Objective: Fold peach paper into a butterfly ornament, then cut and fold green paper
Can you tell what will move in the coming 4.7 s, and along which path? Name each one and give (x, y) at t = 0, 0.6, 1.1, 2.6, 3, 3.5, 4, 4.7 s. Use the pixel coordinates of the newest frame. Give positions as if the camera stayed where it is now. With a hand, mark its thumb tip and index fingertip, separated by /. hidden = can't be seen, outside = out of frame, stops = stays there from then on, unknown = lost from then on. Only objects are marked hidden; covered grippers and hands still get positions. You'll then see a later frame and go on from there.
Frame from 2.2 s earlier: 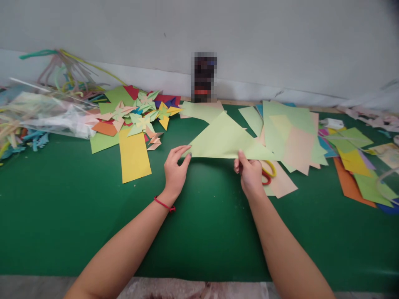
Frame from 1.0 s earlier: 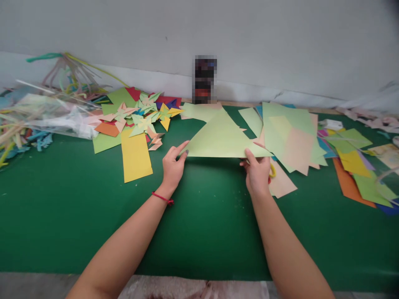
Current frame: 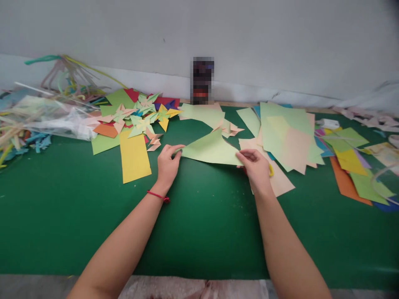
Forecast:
light green square paper sheet: (214, 150) (213, 148) (212, 147) (202, 160) (198, 164) (199, 167) (198, 164) (200, 167)
left hand: (181, 151)/(185, 146) (183, 153)/(186, 143) (184, 153)/(186, 153) (184, 177)/(202, 168) (187, 181)/(201, 178) (198, 173)/(201, 158) (199, 176)/(204, 161) (200, 178)/(204, 163)
right hand: (237, 153)/(240, 152) (241, 153)/(242, 152) (244, 152)/(245, 147) (230, 174)/(216, 169) (229, 178)/(209, 174) (218, 189)/(206, 183) (212, 190)/(204, 189) (212, 183)/(215, 190)

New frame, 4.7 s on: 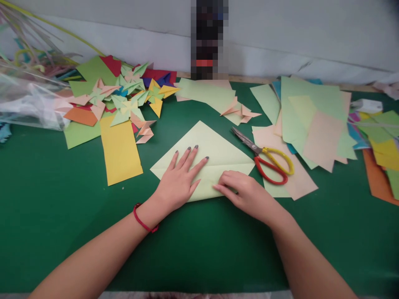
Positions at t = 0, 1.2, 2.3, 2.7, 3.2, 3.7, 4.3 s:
left hand: (202, 178)/(208, 158) (204, 183)/(206, 158) (202, 187)/(211, 170) stops
right hand: (218, 187)/(222, 194) (216, 176)/(223, 184) stops

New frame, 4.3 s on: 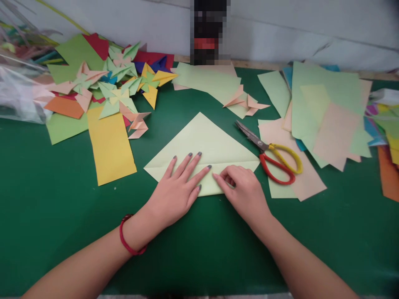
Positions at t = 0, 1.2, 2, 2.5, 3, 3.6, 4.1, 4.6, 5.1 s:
light green square paper sheet: (202, 162) (202, 162) (202, 162) (202, 163) (202, 163) (202, 162) (208, 162) (201, 204) (192, 234)
right hand: (217, 175)/(225, 184) (222, 188)/(216, 185) (221, 190)/(216, 191) (224, 190)/(218, 191) (224, 190)/(218, 190) (223, 186)/(219, 190) (261, 159)/(253, 157) (250, 156)/(247, 145) (231, 171)/(230, 163)

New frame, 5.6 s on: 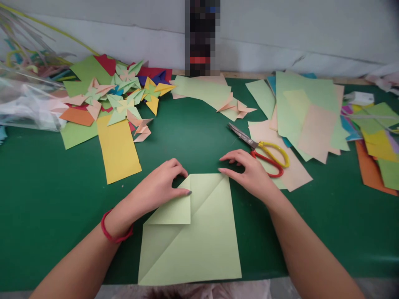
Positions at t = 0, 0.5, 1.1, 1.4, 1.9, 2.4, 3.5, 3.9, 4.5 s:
light green square paper sheet: (191, 226) (196, 201) (203, 190) (203, 192) (201, 190) (201, 188) (198, 175) stops
left hand: (191, 189)/(187, 179) (191, 171)/(195, 161) (197, 177)/(200, 156) (200, 179)/(201, 157) (194, 174)/(185, 151) (187, 168)/(173, 147) (189, 167)/(182, 146) (189, 166)/(186, 147) (188, 165)/(189, 149)
right hand: (222, 169)/(221, 161) (223, 168)/(229, 171) (232, 160)/(232, 150) (203, 180)/(199, 157) (200, 181)/(199, 157) (205, 175)/(205, 152) (223, 172)/(209, 163) (241, 186)/(213, 174) (226, 195)/(216, 192)

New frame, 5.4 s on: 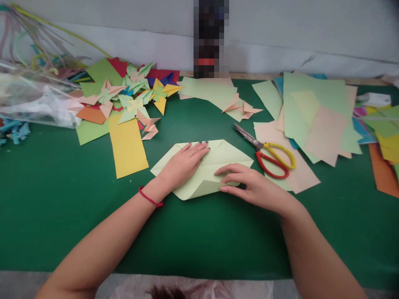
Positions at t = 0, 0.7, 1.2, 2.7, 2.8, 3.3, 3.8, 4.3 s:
left hand: (199, 159)/(209, 149) (195, 151)/(197, 135) (178, 139)/(185, 126) unknown
right hand: (225, 190)/(223, 191) (227, 195)/(226, 199) (227, 195)/(226, 200) (217, 177)/(225, 187) (215, 179)/(224, 188) (213, 175)/(221, 184) stops

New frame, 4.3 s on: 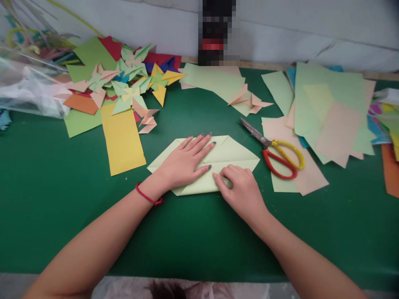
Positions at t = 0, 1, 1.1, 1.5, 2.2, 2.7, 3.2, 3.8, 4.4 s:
right hand: (217, 174)/(222, 184) (215, 179)/(213, 185) (215, 180)/(212, 185) (208, 189)/(206, 195) (185, 196)/(202, 189) (209, 184)/(210, 192) (231, 178)/(235, 191) (211, 181)/(213, 190) (187, 196)/(203, 196)

